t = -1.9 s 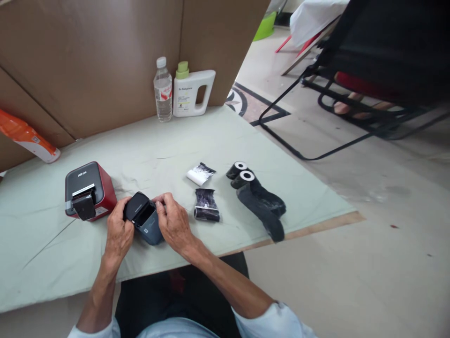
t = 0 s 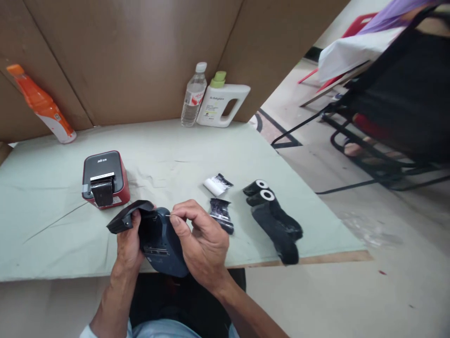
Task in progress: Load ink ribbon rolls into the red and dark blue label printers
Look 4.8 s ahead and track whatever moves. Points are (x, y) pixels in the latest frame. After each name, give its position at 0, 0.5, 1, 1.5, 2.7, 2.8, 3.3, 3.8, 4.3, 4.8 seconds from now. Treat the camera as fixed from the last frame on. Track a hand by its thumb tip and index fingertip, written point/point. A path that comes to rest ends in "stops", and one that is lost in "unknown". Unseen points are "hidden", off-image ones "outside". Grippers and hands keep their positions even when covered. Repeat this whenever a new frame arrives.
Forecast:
dark blue label printer: (158, 240) (161, 244) (163, 250) (170, 262) (179, 273) stops
thin metal pin: (169, 216) (164, 215) (160, 213) (160, 216) (172, 220) (173, 220) (174, 221) (175, 218) stops
left hand: (140, 206)/(146, 208) (139, 207)/(141, 206) (140, 209)/(149, 210) (150, 212)/(156, 212) (160, 214)/(167, 215) stops
right hand: (173, 215)/(170, 221) (168, 214)/(165, 222) (165, 209)/(160, 217) (167, 211)/(162, 220) (178, 214)/(173, 225) (178, 214)/(174, 225) (181, 216)/(175, 226) (181, 214)/(177, 225) (181, 214)/(176, 225) (185, 214)/(182, 225)

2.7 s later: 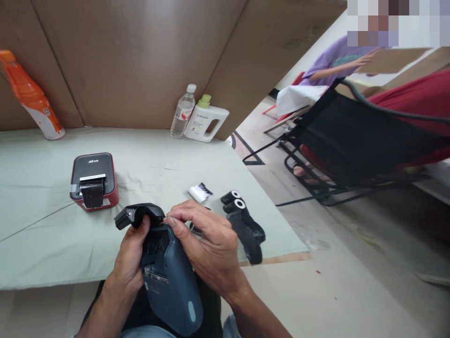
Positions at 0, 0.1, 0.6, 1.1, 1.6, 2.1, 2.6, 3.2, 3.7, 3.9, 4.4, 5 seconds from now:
dark blue label printer: (167, 273) (168, 273) (169, 274) (169, 272) (168, 270) (171, 272) (171, 273) (172, 274) (175, 275) (176, 274) (175, 265) (175, 263)
thin metal pin: (165, 221) (166, 221) (168, 221) (168, 220) (167, 220) (171, 220) (171, 219) (171, 219) (173, 218) stops
right hand: (170, 216)/(166, 225) (171, 216)/(167, 226) (174, 217)/(169, 226) (173, 216)/(169, 226) (173, 216)/(169, 226) (177, 215)/(175, 225) (177, 217)/(174, 225) (177, 214)/(173, 224) (178, 216)/(173, 224) (178, 215)/(174, 225) (179, 214)/(175, 226) (182, 215)/(179, 221)

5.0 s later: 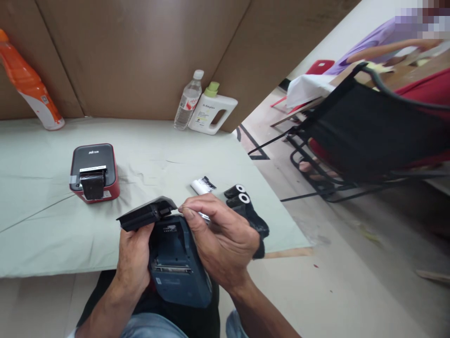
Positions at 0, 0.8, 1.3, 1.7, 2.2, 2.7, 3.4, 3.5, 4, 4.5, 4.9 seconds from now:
dark blue label printer: (176, 256) (175, 255) (174, 255) (174, 256) (174, 258) (177, 265) (178, 264) (177, 262) (180, 265) (181, 267) (183, 271)
thin metal pin: (176, 211) (176, 212) (177, 213) (177, 213) (178, 214) (181, 219) (182, 220) (182, 220) (180, 219) (183, 217) (182, 216)
right hand: (185, 208)/(181, 214) (183, 211)/(181, 216) (184, 211)/(182, 216) (184, 212)/(182, 218) (183, 212)/(178, 216) (190, 217)/(181, 223) (193, 216)/(182, 227) (191, 216)/(183, 226) (189, 215)/(184, 226) (190, 217)/(187, 226) (189, 215)/(188, 226)

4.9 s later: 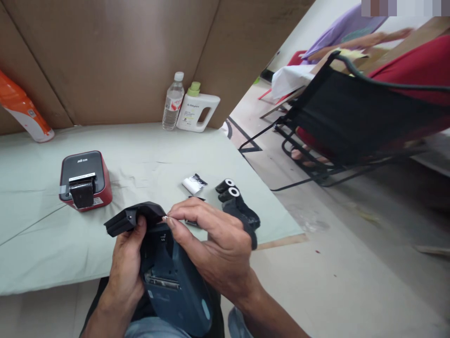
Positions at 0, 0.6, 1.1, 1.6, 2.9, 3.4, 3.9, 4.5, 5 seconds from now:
dark blue label printer: (171, 272) (173, 274) (173, 274) (157, 263) (147, 252) (148, 250) (148, 235) (150, 222) (148, 219)
thin metal pin: (165, 218) (170, 216) (170, 218) hidden hidden (157, 166) hidden hidden hidden
left hand: (150, 213)/(152, 213) (153, 214)/(156, 218) (156, 215)/(158, 220) (141, 211)/(144, 214) (132, 208)/(133, 212) (131, 207)/(134, 211) (134, 200)/(133, 200) (142, 199)/(137, 195) (138, 205)/(146, 196)
right hand: (172, 216)/(170, 227) (177, 216)/(174, 225) (177, 216)/(173, 228) (177, 193)/(176, 204) (154, 169)/(151, 173) (162, 168)/(154, 169) (158, 235)/(154, 208) (158, 226)/(152, 201) (160, 215)/(156, 203)

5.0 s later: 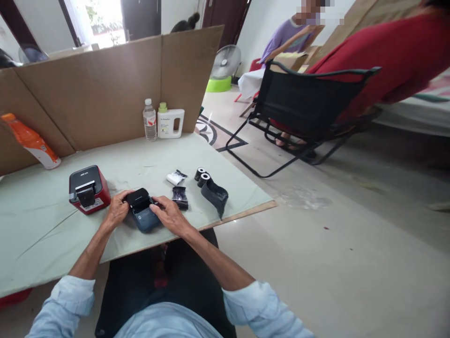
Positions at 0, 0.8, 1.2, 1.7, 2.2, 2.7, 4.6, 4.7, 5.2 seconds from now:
dark blue label printer: (143, 211) (141, 213) (142, 215) (143, 213) (144, 211) (148, 194) (150, 179) (152, 182) (152, 185)
black ink ribbon roll: (180, 200) (180, 200) (180, 200) (180, 200) (177, 198) (194, 189) (198, 195) stops
white and black ink ribbon roll: (176, 177) (176, 177) (176, 177) (176, 177) (176, 177) (176, 177) (152, 184) (171, 186) (190, 184)
left hand: (133, 200)/(138, 193) (130, 211)/(138, 197) (138, 212)/(137, 197) (139, 214)/(136, 195) (145, 230)/(138, 192) (146, 212)/(144, 178) (152, 188)/(144, 168) (152, 195)/(146, 169) (153, 203)/(148, 171)
right hand: (150, 206)/(148, 199) (151, 205)/(143, 197) (151, 213)/(146, 199) (141, 233)/(148, 198) (174, 206)/(174, 197) (190, 195)/(192, 187) (158, 187)/(154, 187) (168, 187)/(166, 189) (161, 185)/(158, 176)

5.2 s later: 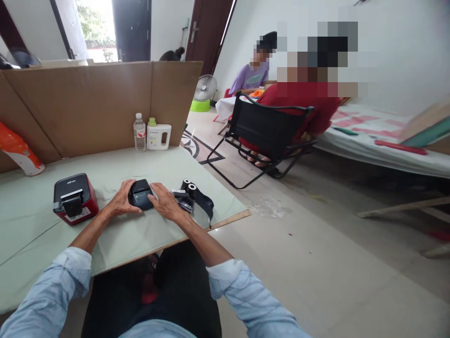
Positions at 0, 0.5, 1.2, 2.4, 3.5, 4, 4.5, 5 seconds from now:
black ink ribbon roll: (185, 206) (185, 206) hidden (185, 209) (171, 220) (167, 203) (155, 201) (143, 197)
left hand: (142, 213)/(138, 181) (142, 208)/(137, 182) (136, 194)/(136, 183) (137, 194)/(135, 182) (159, 204)/(153, 206) (137, 196)/(137, 185) (135, 183)/(137, 180) (134, 179)/(135, 186)
right hand: (150, 195)/(148, 186) (149, 201)/(147, 191) (173, 195)/(169, 189) (186, 215)/(186, 212) (173, 209)/(162, 206) (165, 205)/(170, 209) (159, 200)/(150, 198) (148, 191)/(138, 190)

